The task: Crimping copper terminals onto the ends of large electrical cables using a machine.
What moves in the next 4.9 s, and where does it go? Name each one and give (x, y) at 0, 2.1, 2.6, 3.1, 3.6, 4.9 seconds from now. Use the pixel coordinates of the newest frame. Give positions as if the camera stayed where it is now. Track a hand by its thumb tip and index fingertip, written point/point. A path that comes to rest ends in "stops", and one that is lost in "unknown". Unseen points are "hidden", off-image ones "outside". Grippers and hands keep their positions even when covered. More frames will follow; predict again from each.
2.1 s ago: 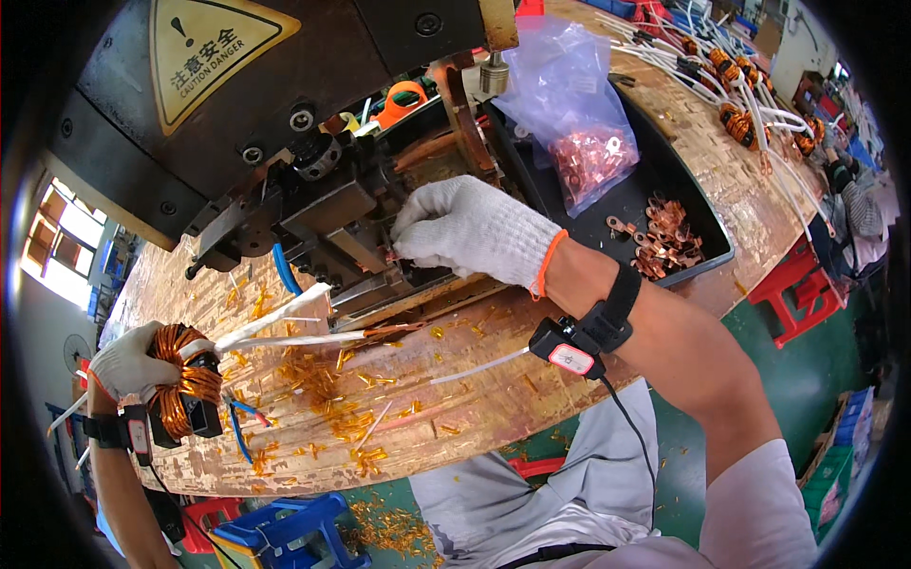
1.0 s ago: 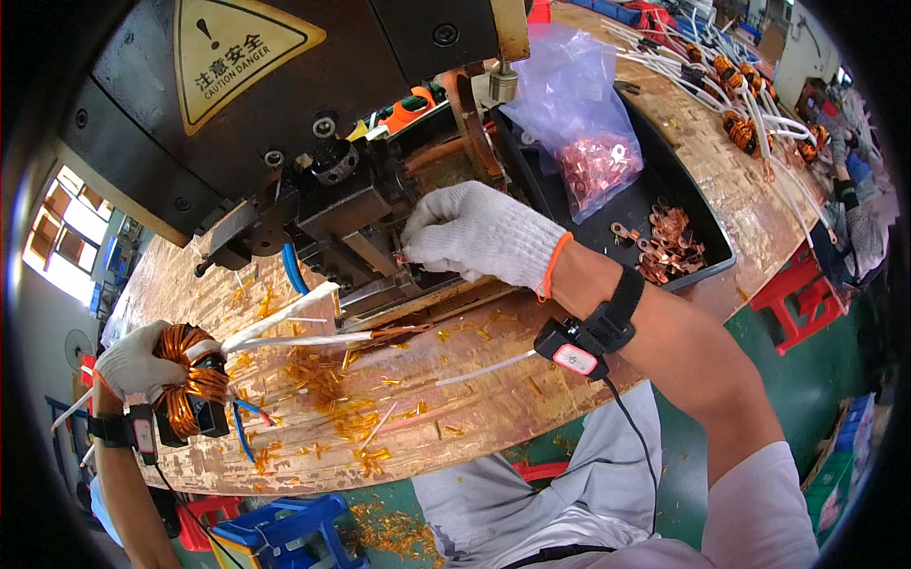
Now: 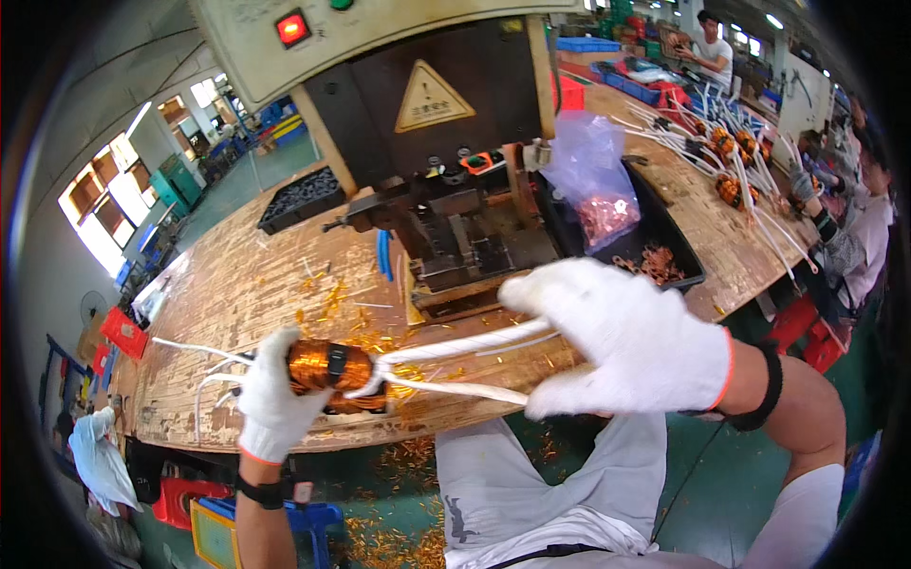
copper-wound coil with white cables: (335, 374) (536, 422) (742, 437) (828, 333) (747, 198) (726, 177)
copper ring terminal: hidden (777, 346) (825, 466) (749, 541) (763, 388) (775, 286)
left hand: (325, 386)/(297, 333) (345, 445)/(339, 431) (377, 385)/(376, 361) (407, 419)/(404, 415) (409, 408)/(399, 426) (399, 407)/(393, 413)
right hand: (541, 393)/(525, 294) (561, 448)/(541, 387) (736, 468)/(753, 399) (837, 344)/(851, 314) (740, 192)/(755, 180) (611, 315)/(619, 304)

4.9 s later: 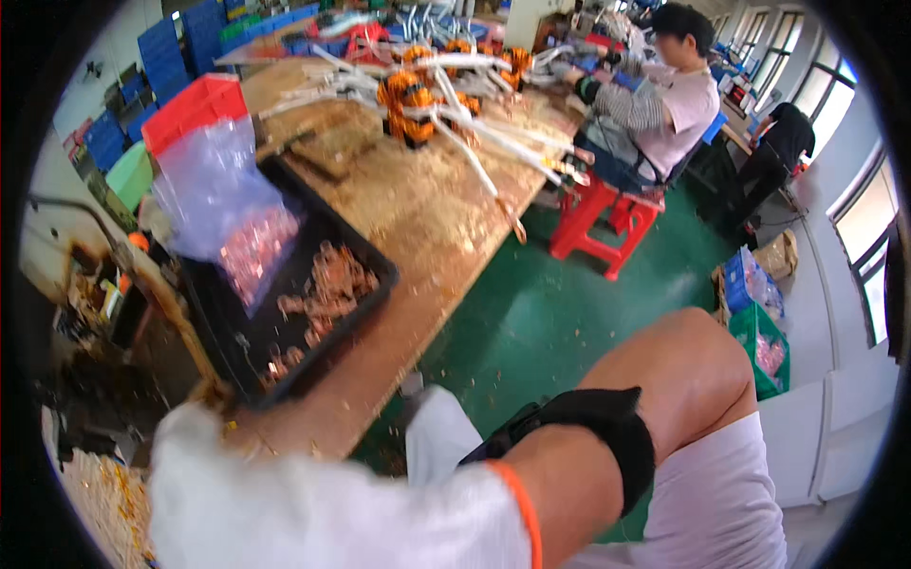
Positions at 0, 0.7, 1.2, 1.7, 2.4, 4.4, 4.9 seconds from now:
left hand: (228, 562)/(231, 567) (223, 557)/(239, 564) (230, 562)/(235, 566) outside/(176, 563) (198, 561)/(186, 555) unknown
right hand: (220, 522)/(222, 494) outside (427, 232)/(430, 223) (401, 265)/(394, 249) stops

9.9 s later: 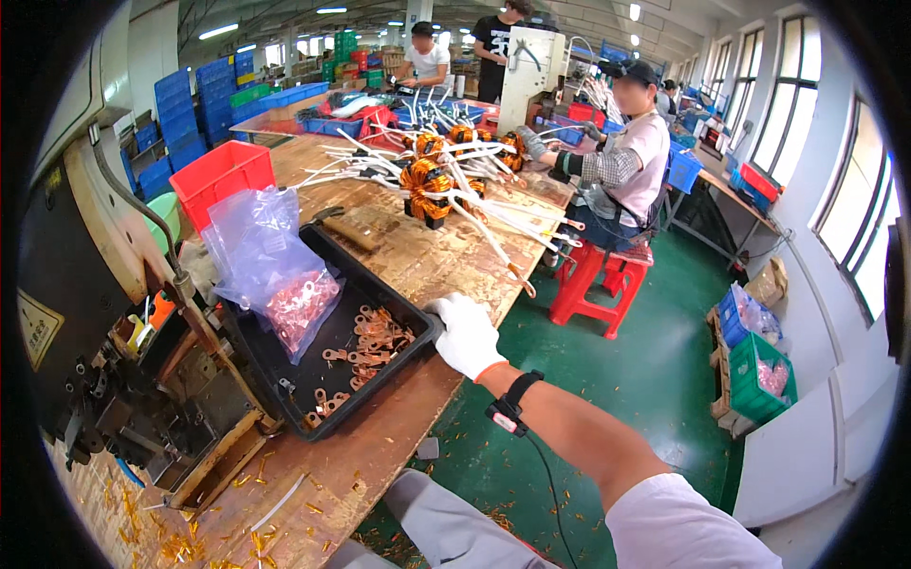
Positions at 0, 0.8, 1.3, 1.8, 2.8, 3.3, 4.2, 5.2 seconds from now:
right hand: (433, 318)/(429, 311) (436, 318)/(433, 311) (437, 319)/(431, 312) (430, 321)/(427, 314) (442, 309)/(449, 293) (505, 323)/(507, 303) (313, 387)/(300, 373) (312, 378)/(308, 374)

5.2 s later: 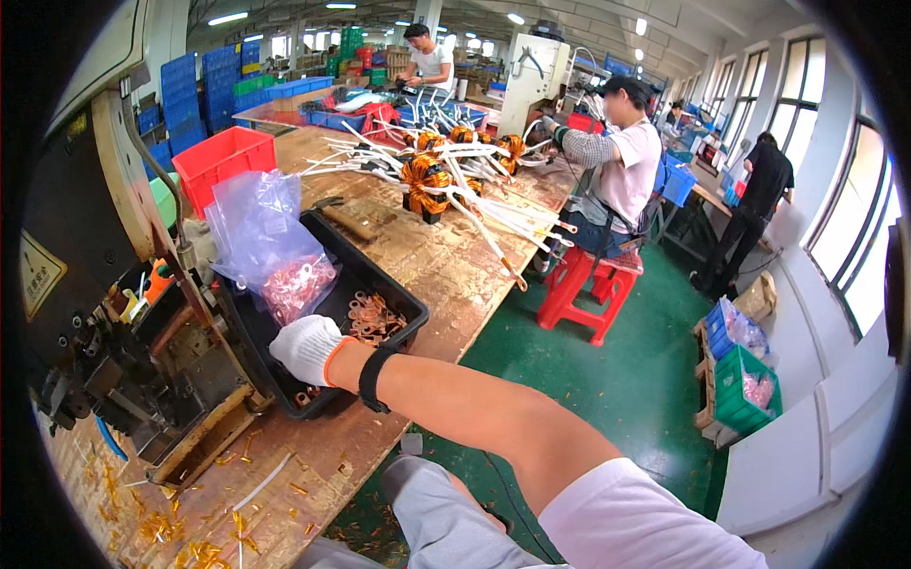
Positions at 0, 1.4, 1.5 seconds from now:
right hand: (302, 362)/(298, 358) (339, 324)/(338, 318) (340, 327)/(337, 323)

